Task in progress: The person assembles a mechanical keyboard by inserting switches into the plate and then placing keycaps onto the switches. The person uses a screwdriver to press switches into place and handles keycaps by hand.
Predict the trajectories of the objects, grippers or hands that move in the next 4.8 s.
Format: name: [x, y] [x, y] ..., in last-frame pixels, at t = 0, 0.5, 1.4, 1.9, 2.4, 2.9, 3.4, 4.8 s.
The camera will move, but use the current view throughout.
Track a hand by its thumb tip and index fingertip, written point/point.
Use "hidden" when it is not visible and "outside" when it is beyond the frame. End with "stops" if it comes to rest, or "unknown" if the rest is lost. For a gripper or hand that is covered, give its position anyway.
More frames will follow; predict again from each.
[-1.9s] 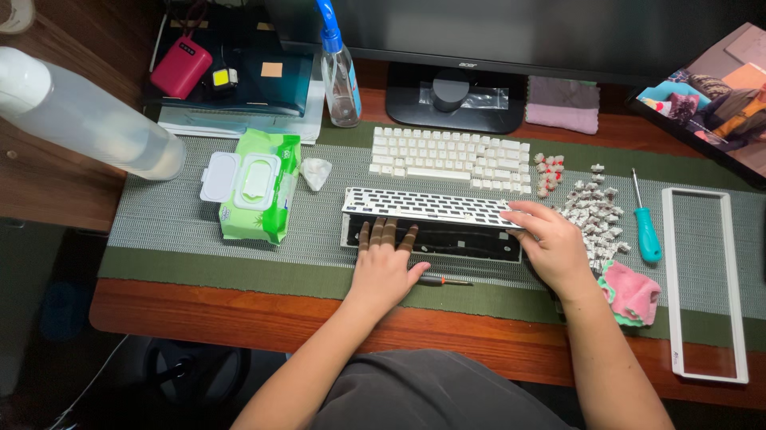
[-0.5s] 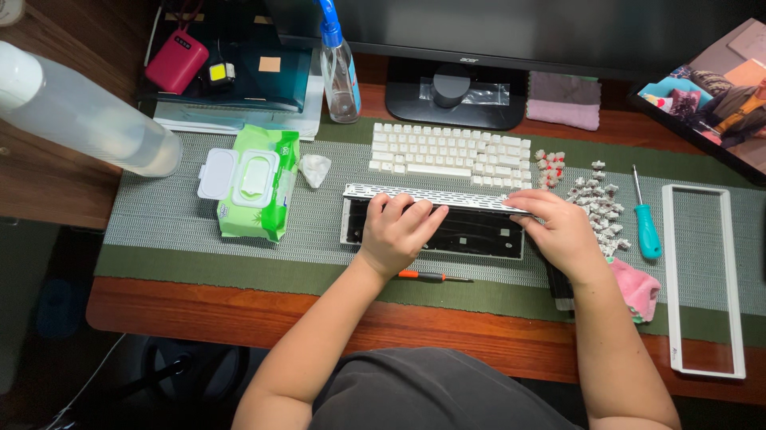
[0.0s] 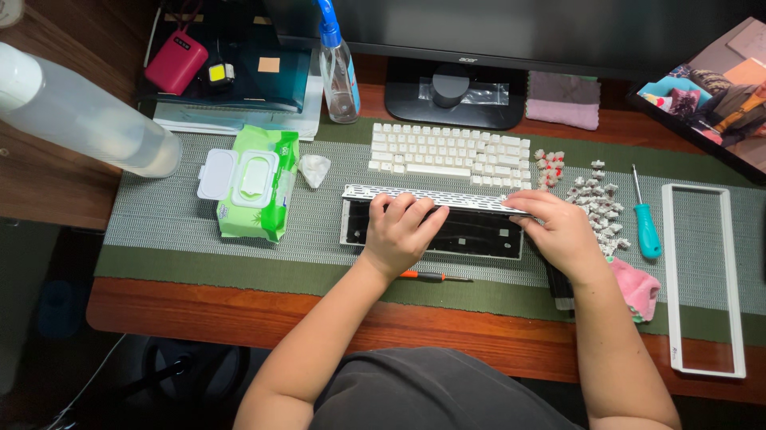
white keyboard switch plate: [436, 199] [435, 202] [434, 202] [435, 203] [435, 207] [434, 221] stops
left hand: [433, 217]/[442, 208] [439, 225]/[452, 215] [457, 228]/[467, 219] [462, 224]/[472, 215] [434, 233]/[451, 240] [428, 242]/[442, 251] [426, 244]/[442, 251] [417, 252]/[417, 242]
right hand: [516, 220]/[510, 202] [516, 225]/[507, 206] [515, 227]/[507, 208] [516, 225]/[507, 206] [515, 233]/[507, 213] [489, 266]/[495, 236] [518, 226]/[516, 201] [528, 220]/[523, 199]

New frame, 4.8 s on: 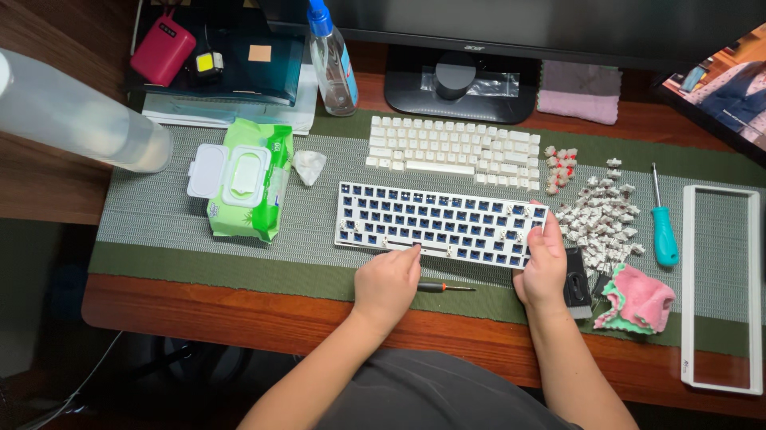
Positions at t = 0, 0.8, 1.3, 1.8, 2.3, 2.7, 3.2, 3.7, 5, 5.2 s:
left hand: [417, 258]/[418, 248] [423, 255]/[418, 249] [427, 255]/[422, 254] [429, 255]/[423, 256] [435, 256]/[427, 262] [422, 253]/[415, 254] [409, 245]/[403, 248] [401, 244]/[396, 247] [427, 247]/[410, 254] [431, 248]/[414, 256]

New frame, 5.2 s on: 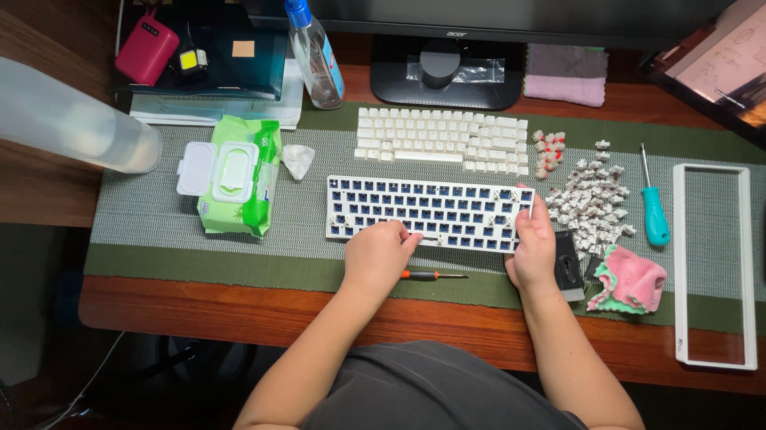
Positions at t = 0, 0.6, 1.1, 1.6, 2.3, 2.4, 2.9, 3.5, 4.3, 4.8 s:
white keyboard switch plate: [427, 215] [427, 216] [431, 206] [425, 200] [416, 200] [416, 201] [411, 203] [433, 209] [423, 215] [421, 213]
left hand: [419, 237]/[402, 245] [411, 243]/[424, 229] [417, 224]/[427, 208] [415, 213]/[428, 201] [422, 218]/[430, 204] [425, 221]/[433, 205] [336, 210]/[339, 196] [343, 227]/[317, 193] [337, 233]/[329, 211] [336, 236]/[329, 213]
right hand: [521, 209]/[516, 186] [522, 214]/[524, 182] [557, 187]/[535, 174] [498, 229]/[504, 209] [471, 221]/[472, 208] [470, 219]/[467, 207] [475, 211]/[473, 208] [473, 225]/[470, 224] [449, 246]/[451, 246] [446, 249]/[451, 241]

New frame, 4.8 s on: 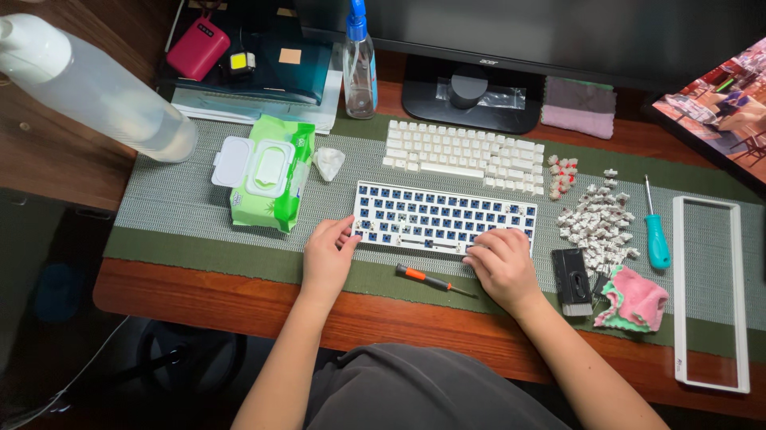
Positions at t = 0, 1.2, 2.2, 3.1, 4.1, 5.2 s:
left hand: [358, 239]/[354, 216] [354, 231]/[347, 209] [388, 248]/[382, 231] [428, 246]/[425, 237] [425, 246]/[423, 237] [403, 245]/[401, 205]
right hand: [466, 258]/[472, 251] [518, 250]/[537, 223] [482, 262]/[489, 243] [465, 253]/[468, 240] [440, 251]/[442, 251] [437, 254]/[442, 251]

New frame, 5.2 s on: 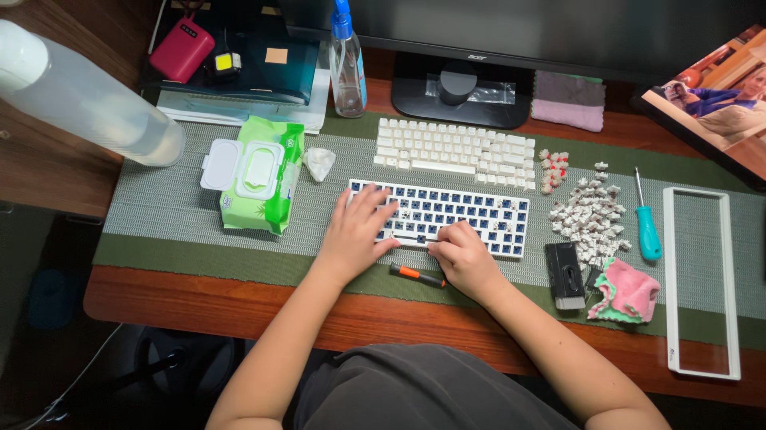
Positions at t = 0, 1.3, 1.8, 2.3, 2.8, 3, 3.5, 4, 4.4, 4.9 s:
left hand: [396, 245]/[393, 205] [393, 245]/[387, 187] [432, 256]/[425, 188] [434, 251]/[427, 192] [434, 250]/[430, 193] [431, 250]/[433, 196] [431, 250]/[441, 192] [413, 240]/[448, 196] [418, 241]/[449, 196] [419, 239]/[449, 196]
right hand: [430, 253]/[435, 250] [482, 247]/[504, 198] [483, 249]/[502, 197] [482, 236]/[503, 195] [508, 238]/[523, 208] [509, 253]/[520, 216] [510, 257]/[518, 204] [507, 259]/[516, 205] [506, 252]/[506, 201] [469, 253]/[466, 202]

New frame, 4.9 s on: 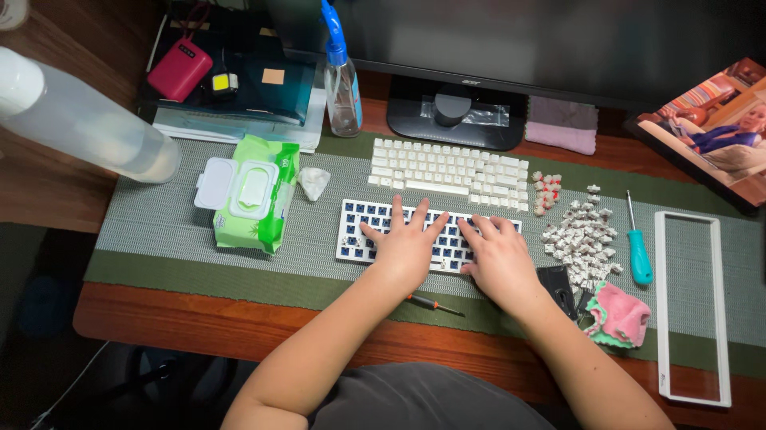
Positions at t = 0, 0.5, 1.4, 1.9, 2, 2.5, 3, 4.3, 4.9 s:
left hand: [415, 257]/[446, 215] [339, 249]/[331, 210] [341, 244]/[357, 201] [435, 265]/[442, 228] [434, 265]/[441, 231] [434, 265]/[443, 232] [429, 265]/[448, 239] stops
right hand: [465, 272]/[461, 220] [466, 268]/[461, 220] [466, 267]/[460, 218] [465, 266]/[458, 218] [465, 267]/[458, 218] [465, 268]/[461, 222] [500, 272]/[499, 254] [509, 277]/[515, 219] [509, 278]/[515, 221]

